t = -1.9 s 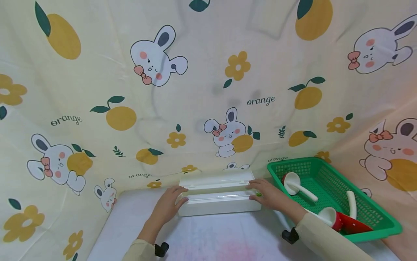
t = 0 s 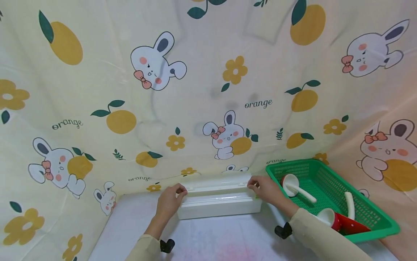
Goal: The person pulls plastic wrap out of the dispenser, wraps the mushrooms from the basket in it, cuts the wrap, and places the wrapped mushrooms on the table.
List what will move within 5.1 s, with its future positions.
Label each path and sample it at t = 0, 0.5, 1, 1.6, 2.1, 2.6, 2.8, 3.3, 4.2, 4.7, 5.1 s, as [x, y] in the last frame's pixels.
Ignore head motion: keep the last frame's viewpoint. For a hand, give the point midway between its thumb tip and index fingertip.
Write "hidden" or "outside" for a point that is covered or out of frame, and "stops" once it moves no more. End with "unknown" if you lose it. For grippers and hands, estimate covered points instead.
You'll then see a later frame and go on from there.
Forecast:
clear plastic wrap sheet: [218, 195] [217, 193] [217, 191] [217, 187] [216, 184] [216, 181] [216, 180] [215, 177] [215, 173] [215, 179] [214, 187]
left hand: [191, 192] [189, 188] [188, 183] [186, 177] [185, 171] [185, 165] [184, 163] [182, 157] [179, 150] [175, 160] [173, 173]
right hand: [252, 187] [252, 182] [253, 179] [253, 172] [253, 166] [254, 160] [254, 157] [254, 150] [254, 142] [257, 153] [260, 166]

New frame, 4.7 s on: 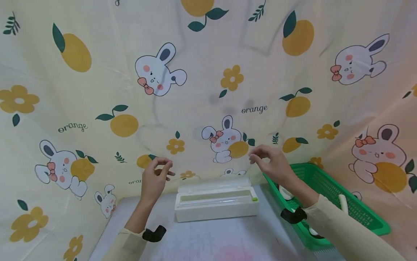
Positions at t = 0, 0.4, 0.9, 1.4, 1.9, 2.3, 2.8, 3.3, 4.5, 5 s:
clear plastic wrap sheet: [214, 181] [213, 189] [216, 199] [217, 213] [221, 228] [222, 233] [222, 239] stops
left hand: [176, 163] [174, 175] [173, 196] [179, 217] [186, 246] [187, 260] outside unknown
right hand: [254, 155] [257, 168] [263, 194] [267, 222] [268, 247] [268, 256] unknown

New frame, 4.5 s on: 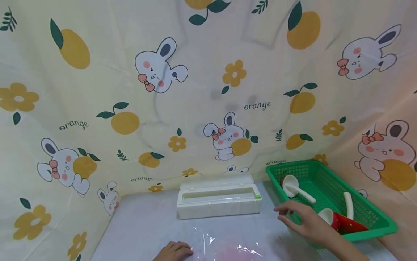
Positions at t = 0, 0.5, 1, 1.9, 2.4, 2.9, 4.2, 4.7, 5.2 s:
red-capped toy mushroom with white stem: [294, 188] [294, 188] [294, 188] [294, 187] [293, 187] [291, 177] [236, 207] [221, 229] [215, 238]
right hand: [279, 215] [295, 185] [297, 177] [304, 189] [305, 189] [302, 181] [253, 206] [238, 228] [231, 236]

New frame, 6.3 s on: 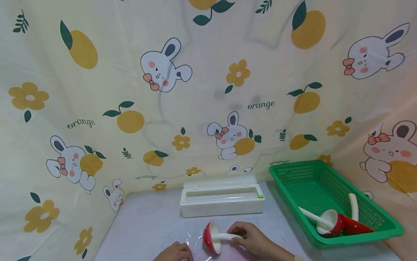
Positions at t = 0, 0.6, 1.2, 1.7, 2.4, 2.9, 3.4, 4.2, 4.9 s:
left hand: outside outside outside [205, 244] [209, 231] [210, 227] [211, 226] [213, 226] [211, 222]
right hand: [232, 236] [233, 236] [233, 236] [235, 234] [252, 240] [263, 260] unknown

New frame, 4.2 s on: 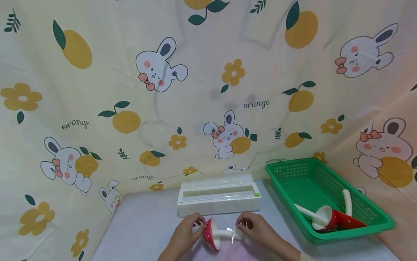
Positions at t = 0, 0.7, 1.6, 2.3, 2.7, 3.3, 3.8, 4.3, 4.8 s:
red-capped toy mushroom with white stem: [216, 234] [216, 231] [216, 226] [218, 216] [218, 210] [220, 203] [217, 197] [212, 186] [211, 178]
clear plastic wrap sheet: [225, 228] [222, 223] [221, 220] [224, 213] [225, 207] [226, 203] [224, 198] [220, 189] [219, 184]
left hand: [210, 225] [209, 221] [207, 215] [207, 205] [214, 210] [215, 202] [213, 196] [209, 189] [207, 181]
right hand: [241, 226] [237, 224] [235, 227] [237, 216] [238, 209] [235, 204] [235, 198] [231, 184] [230, 176]

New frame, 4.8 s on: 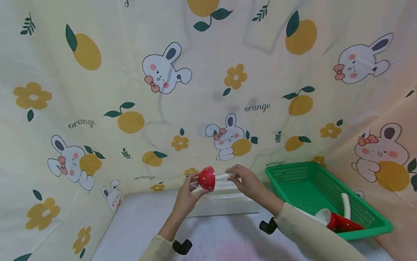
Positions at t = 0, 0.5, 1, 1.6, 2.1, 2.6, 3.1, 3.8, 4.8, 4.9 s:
red-capped toy mushroom with white stem: [212, 178] [213, 171] [212, 166] [212, 159] [211, 161] [211, 178] [210, 190] [210, 194] stops
clear plastic wrap sheet: [220, 185] [221, 181] [221, 177] [220, 173] [220, 174] [219, 184] [218, 192] [218, 195] stops
left hand: [208, 181] [209, 175] [208, 169] [206, 163] [206, 165] [206, 177] [205, 188] [204, 192] [208, 198] [209, 197]
right hand: [230, 177] [231, 170] [231, 164] [230, 158] [231, 158] [230, 174] [228, 191] [230, 193] stops

